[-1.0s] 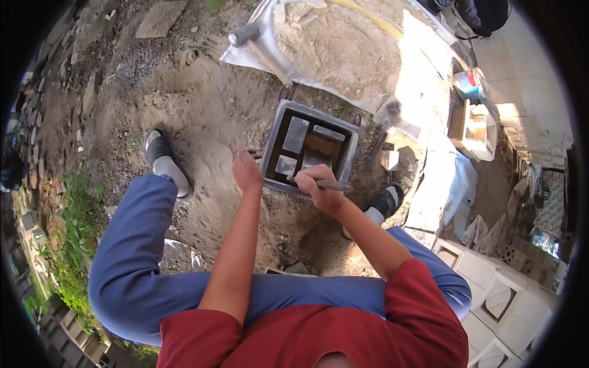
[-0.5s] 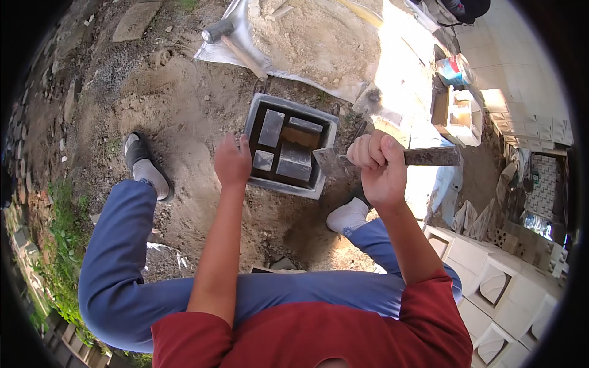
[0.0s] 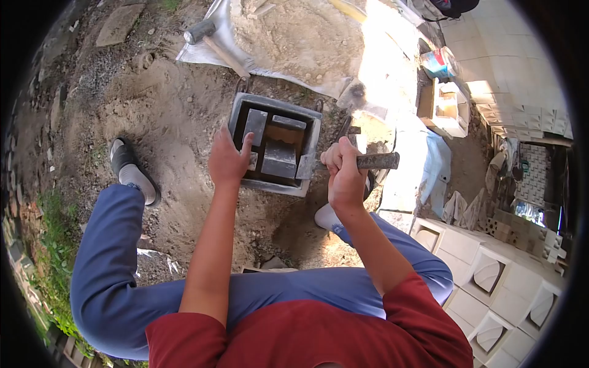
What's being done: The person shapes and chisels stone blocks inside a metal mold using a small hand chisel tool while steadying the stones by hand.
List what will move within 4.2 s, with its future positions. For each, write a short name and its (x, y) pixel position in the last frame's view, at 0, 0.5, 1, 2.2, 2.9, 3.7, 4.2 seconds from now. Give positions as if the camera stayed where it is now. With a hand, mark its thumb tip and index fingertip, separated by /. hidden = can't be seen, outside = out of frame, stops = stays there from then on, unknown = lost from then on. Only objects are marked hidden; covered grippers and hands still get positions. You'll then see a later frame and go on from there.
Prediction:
flat metal hand chisel: (348, 164) (326, 180) (332, 182) (324, 178) (336, 178) (328, 176) (327, 181)
right hand: (343, 139)/(343, 167) (319, 160)/(318, 183) (362, 192)/(335, 192) (317, 167)/(319, 184) (329, 162)/(337, 186) (316, 162)/(321, 181) (315, 163)/(318, 185)

